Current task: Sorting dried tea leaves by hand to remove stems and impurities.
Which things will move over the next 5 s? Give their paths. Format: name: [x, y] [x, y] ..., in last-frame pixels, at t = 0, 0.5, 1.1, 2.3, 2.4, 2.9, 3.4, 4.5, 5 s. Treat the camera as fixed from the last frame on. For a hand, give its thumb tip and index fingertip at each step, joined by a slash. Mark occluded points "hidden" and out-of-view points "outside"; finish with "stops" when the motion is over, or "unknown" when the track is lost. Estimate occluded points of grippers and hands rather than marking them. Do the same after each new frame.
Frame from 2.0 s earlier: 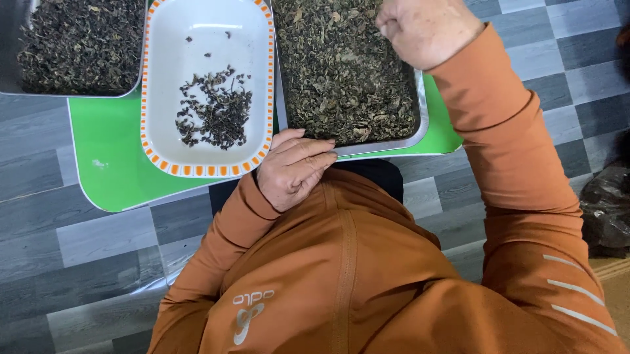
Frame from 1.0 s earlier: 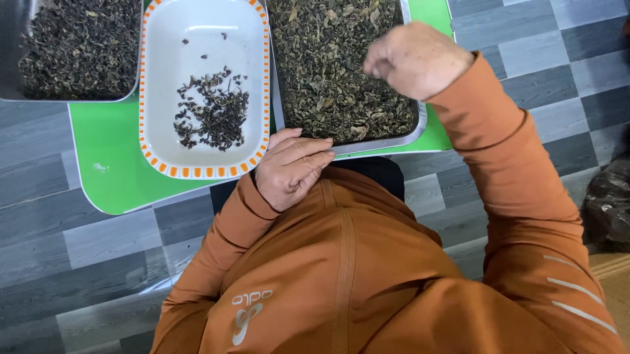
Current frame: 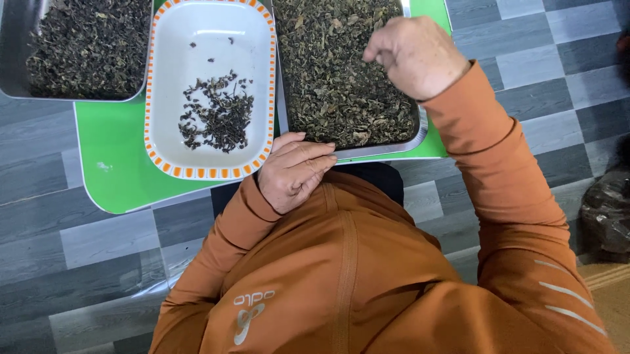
right hand: [391, 49]/[367, 62] [387, 51]/[366, 50] [400, 76]/[364, 76] [374, 50]/[380, 54] [386, 52]/[384, 60] [366, 29]/[349, 30] [359, 60]/[357, 52] [407, 38]/[382, 44] [374, 54]/[365, 62]

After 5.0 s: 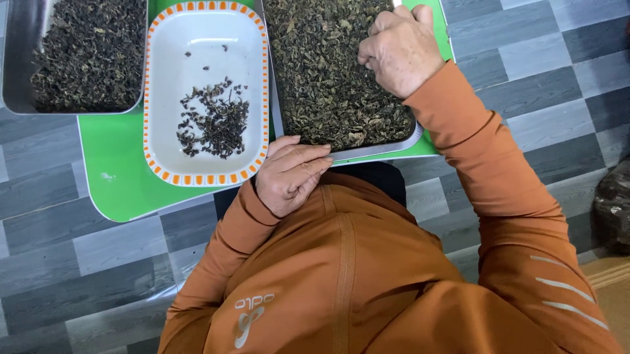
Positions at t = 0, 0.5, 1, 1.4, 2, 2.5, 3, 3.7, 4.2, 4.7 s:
small dried tea fragment: hidden hidden hidden [362, 49] [323, 62] [258, 67] hidden hidden hidden hidden
right hand: [369, 53]/[360, 61] [361, 66]/[356, 62] [367, 55]/[363, 59] [364, 47]/[364, 48] [325, 58]/[322, 58] [261, 69]/[256, 63] [377, 65]/[354, 68] [400, 51]/[385, 65] [373, 68]/[361, 63] [406, 76]/[383, 79]

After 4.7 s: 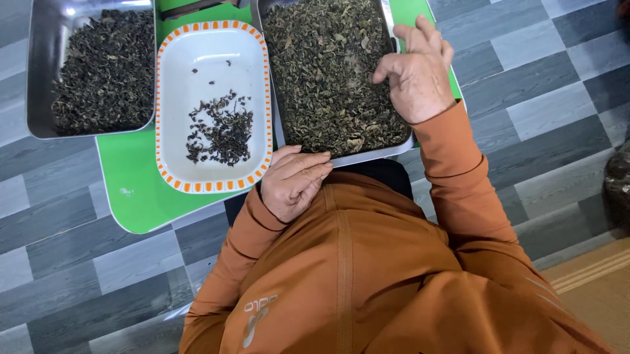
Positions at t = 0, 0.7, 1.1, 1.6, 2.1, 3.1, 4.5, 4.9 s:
right hand: [401, 79]/[379, 84] [399, 66]/[386, 61] [385, 62]/[368, 65] [386, 63]/[370, 70] [395, 41]/[374, 32] [367, 64]/[371, 61] [373, 59]/[375, 55] [384, 54]/[374, 57]

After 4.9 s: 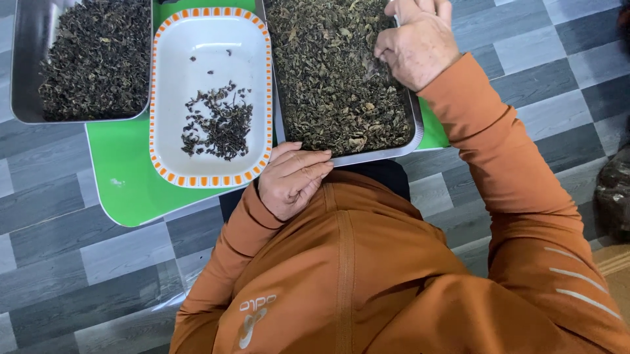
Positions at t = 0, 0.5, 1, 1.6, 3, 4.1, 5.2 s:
right hand: [390, 52]/[380, 55] [382, 58]/[380, 54] [381, 65]/[379, 52] [237, 97]/[240, 96] [385, 79]/[366, 75] [387, 76]/[353, 66] [367, 69]/[367, 60]

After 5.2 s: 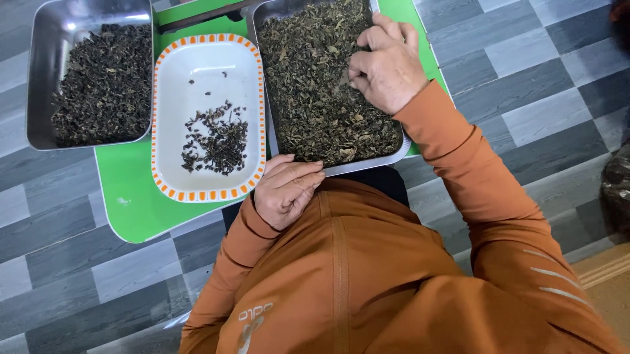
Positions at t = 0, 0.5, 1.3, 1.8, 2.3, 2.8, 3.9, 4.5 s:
left hand: [314, 182]/[323, 178] [314, 181]/[323, 178] [314, 180]/[323, 177] [314, 181]/[323, 177] [308, 186]/[312, 183] [315, 180]/[323, 177] stops
right hand: [357, 81]/[356, 73] [353, 83]/[348, 79] [358, 82]/[356, 75] [358, 66]/[357, 64] [238, 125]/[229, 131] [353, 74]/[347, 80] [355, 69]/[355, 65] [352, 77]/[338, 81]

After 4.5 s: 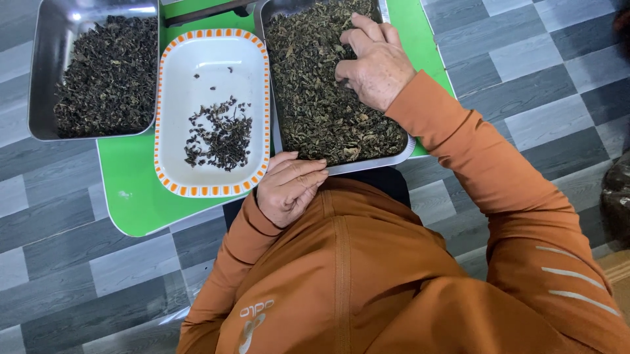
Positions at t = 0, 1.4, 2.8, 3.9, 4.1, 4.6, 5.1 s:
right hand: [358, 77]/[344, 80] [364, 70]/[360, 69] [368, 59]/[366, 57] [356, 76]/[357, 76] [359, 79]/[359, 75] [364, 73]/[362, 68] [359, 66]/[356, 65]

